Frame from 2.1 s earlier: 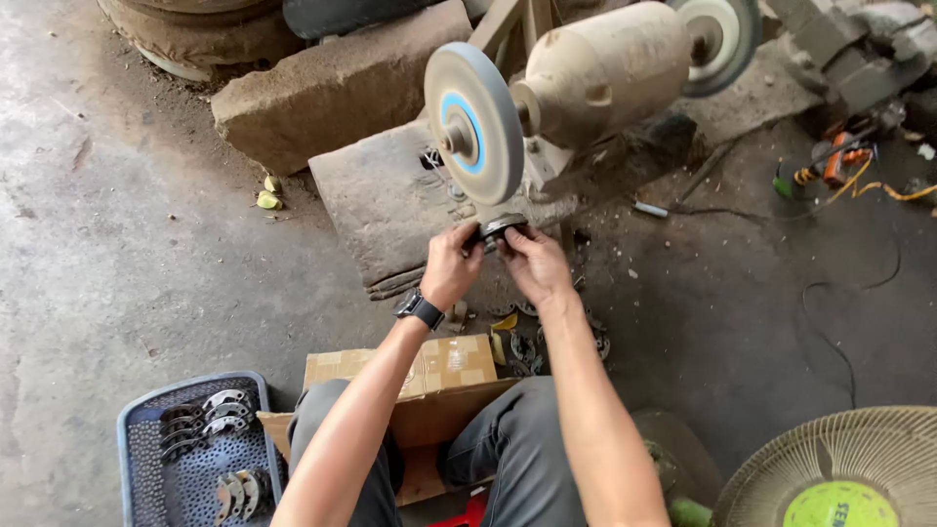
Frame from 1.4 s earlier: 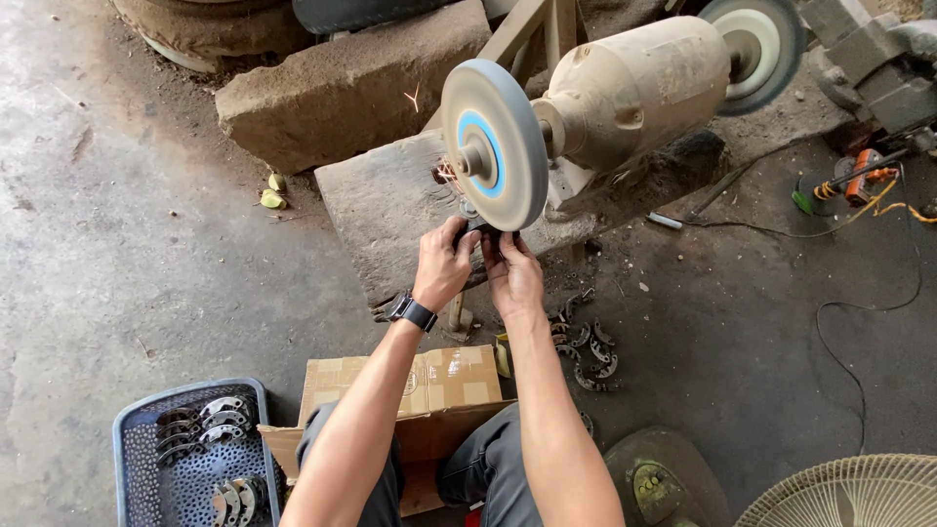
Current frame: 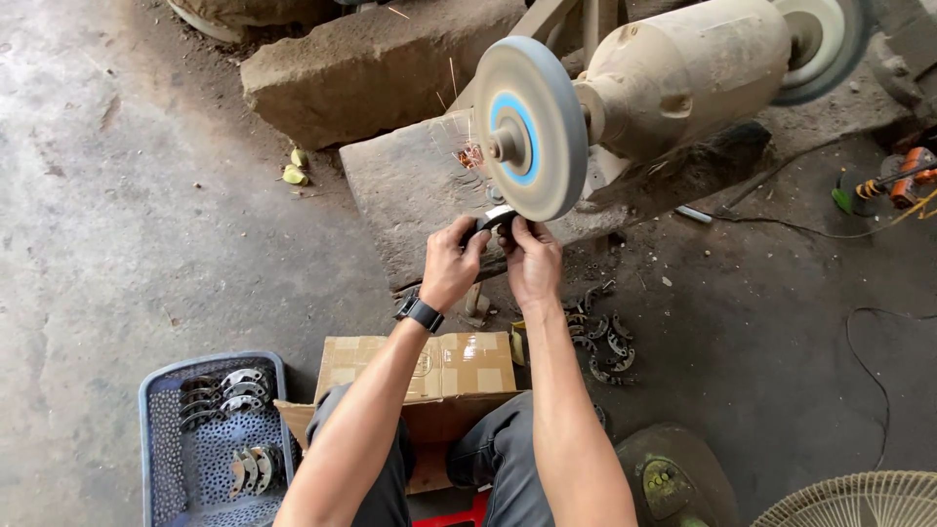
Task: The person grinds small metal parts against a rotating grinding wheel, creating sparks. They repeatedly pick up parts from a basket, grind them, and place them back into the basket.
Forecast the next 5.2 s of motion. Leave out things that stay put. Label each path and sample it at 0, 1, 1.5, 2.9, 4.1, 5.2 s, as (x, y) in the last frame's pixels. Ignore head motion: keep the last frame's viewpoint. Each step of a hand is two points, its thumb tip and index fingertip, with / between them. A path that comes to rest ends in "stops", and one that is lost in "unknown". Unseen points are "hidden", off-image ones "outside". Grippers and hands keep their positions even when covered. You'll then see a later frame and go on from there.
left hand: (484, 233)/(478, 229) (493, 234)/(488, 231) (496, 230)/(486, 228) (472, 234)/(468, 221) (462, 237)/(454, 228) (482, 230)/(479, 219)
right hand: (521, 218)/(517, 205) (531, 216)/(529, 205) (529, 214)/(525, 205) (505, 216)/(500, 207) (496, 221)/(490, 212) (518, 215)/(514, 207)

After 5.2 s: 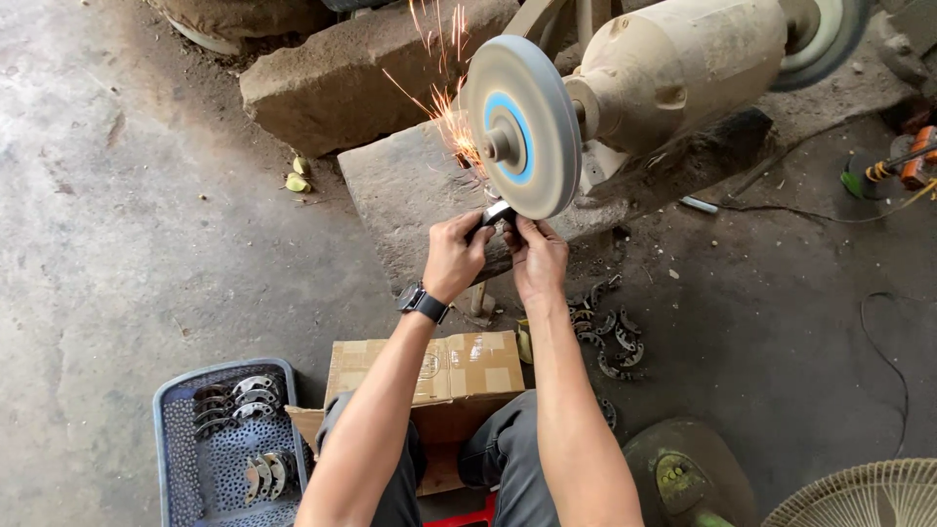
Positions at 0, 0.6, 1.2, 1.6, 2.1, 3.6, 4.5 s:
left hand: (488, 229)/(485, 219) (459, 227)/(457, 213) (473, 236)/(470, 234) (469, 231)/(467, 216) (472, 230)/(470, 215) (469, 228)/(467, 219) (456, 232)/(455, 216)
right hand: (525, 213)/(521, 205) (502, 212)/(495, 208) (509, 218)/(504, 207) (505, 216)/(500, 210) stops

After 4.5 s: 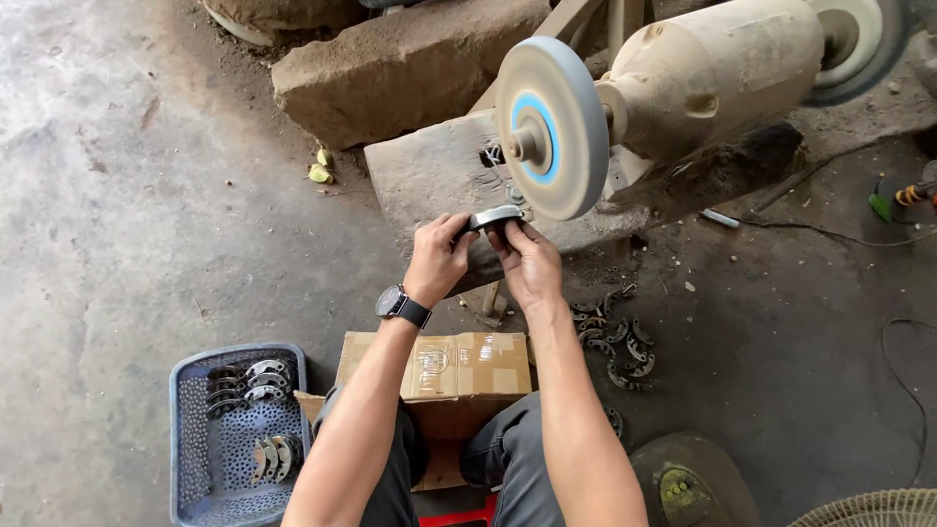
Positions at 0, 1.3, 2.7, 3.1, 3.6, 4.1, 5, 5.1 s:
curved metal brake shoe: (493, 217) (531, 226) (527, 223) (524, 225) (494, 217) (498, 209) stops
left hand: (472, 234)/(471, 218) (527, 241)/(521, 235) (521, 244)/(515, 238) (522, 235)/(517, 230) (470, 231)/(469, 215) (482, 229)/(477, 220) (486, 224)/(482, 212) (490, 226)/(488, 213)
right hand: (516, 221)/(510, 212) (560, 222)/(554, 212) (554, 215)/(550, 205) (555, 219)/(551, 209) (513, 223)/(508, 214) (518, 217)/(512, 210) (522, 219)/(515, 212) (528, 219)/(522, 214)

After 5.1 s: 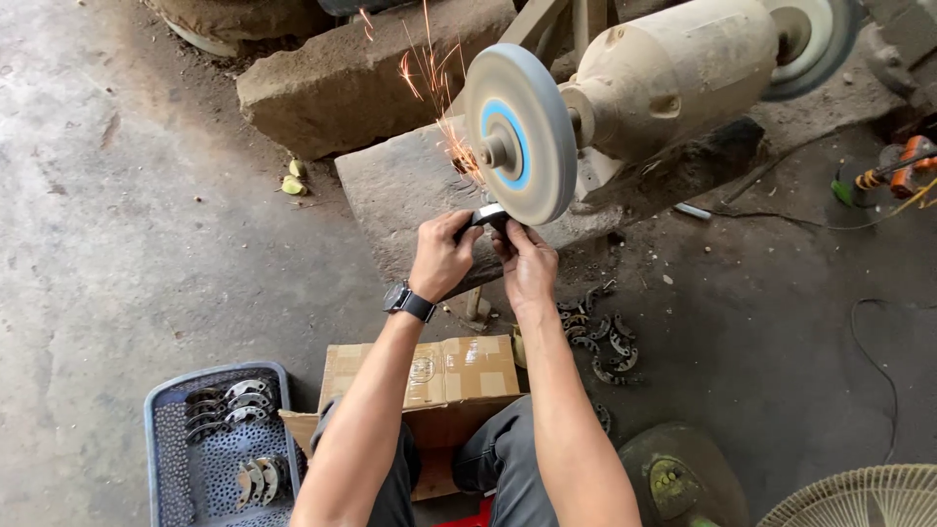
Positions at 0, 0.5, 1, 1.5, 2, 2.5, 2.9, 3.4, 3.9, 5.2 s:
curved metal brake shoe: (488, 215) (488, 225) (531, 231) (505, 230) (502, 229) (520, 225) (509, 225) (462, 256) (424, 336) (261, 380)
left hand: (477, 229)/(474, 216) (468, 240)/(465, 226) (510, 229)/(511, 235) (497, 246)/(494, 258) (476, 247)/(477, 225) (501, 234)/(506, 212) (479, 240)/(484, 217) (456, 290)/(451, 266) (430, 382)/(436, 353) (265, 403)/(261, 393)
right hand: (515, 222)/(509, 216) (508, 232)/(500, 225) (545, 237)/(536, 235) (528, 226)/(522, 221) (520, 234)/(513, 224) (542, 231)/(535, 223) (526, 229)/(523, 221) (484, 242)/(475, 241) (436, 309)/(425, 314) (240, 400)/(246, 390)

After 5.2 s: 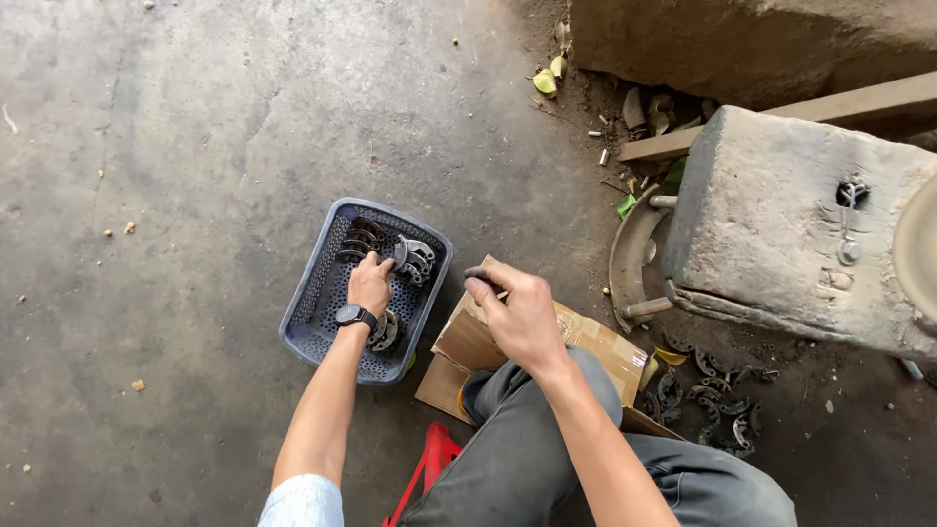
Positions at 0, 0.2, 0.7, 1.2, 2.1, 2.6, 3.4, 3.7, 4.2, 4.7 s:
curved metal brake shoe: (400, 253) (402, 253) (384, 260) (366, 267) stops
curved metal brake shoe: hidden hidden hidden hidden hidden (718, 376) (789, 315) (785, 298) (784, 292) (795, 297)
left hand: (392, 275)/(393, 264) (393, 274)/(394, 263) (487, 262)/(488, 238) (854, 498)/(882, 466) (807, 457)/(825, 431) (818, 451)/(832, 425) (785, 328)/(780, 313) (789, 302)/(787, 289) (791, 294)/(785, 283) (802, 304)/(793, 294)
right hand: (470, 282)/(472, 274) (468, 285)/(469, 274) (534, 276)/(535, 266) (825, 420)/(824, 410) (661, 339)/(668, 332) (711, 371)/(720, 364) (786, 325)/(781, 314) (785, 312)/(780, 299) (790, 307)/(785, 291) (812, 318)/(806, 302)

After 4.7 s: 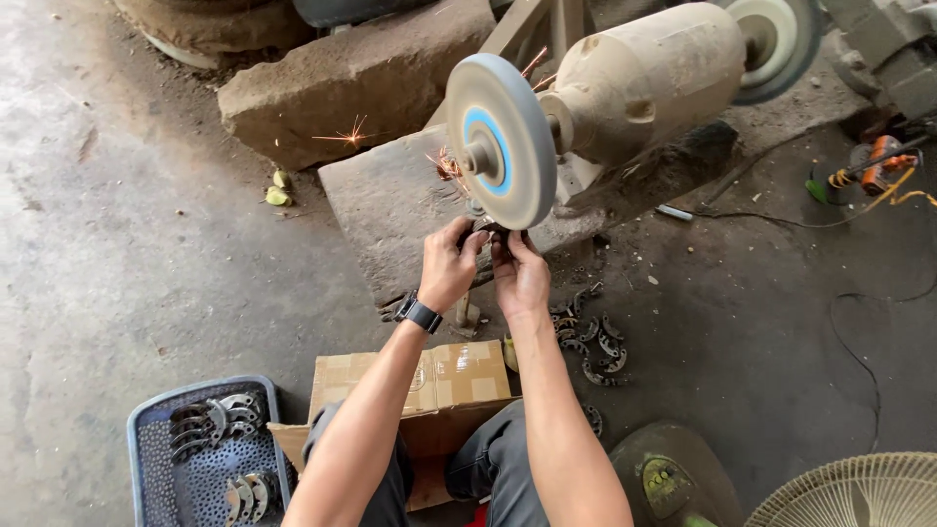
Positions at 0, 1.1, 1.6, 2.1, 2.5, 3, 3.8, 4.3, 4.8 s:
curved metal brake shoe: (489, 227) (479, 230) (474, 230) (466, 227) (477, 232) (472, 233) (467, 222) (486, 232) (483, 229)
left hand: (481, 233)/(474, 230) (475, 243)/(466, 243) (469, 245)/(460, 243) (454, 247)/(446, 244) (470, 248)/(468, 234) (466, 248)/(465, 235) (450, 241)/(447, 228) (482, 244)/(479, 238) (477, 243)/(474, 235)
right hand: (518, 230)/(513, 220) (508, 227)/(505, 216) (502, 229)/(497, 218) (486, 225)/(482, 215) (504, 229)/(500, 219) (499, 228)/(495, 219) (490, 226)/(483, 217) (516, 223)/(510, 213) (510, 227)/(506, 218)

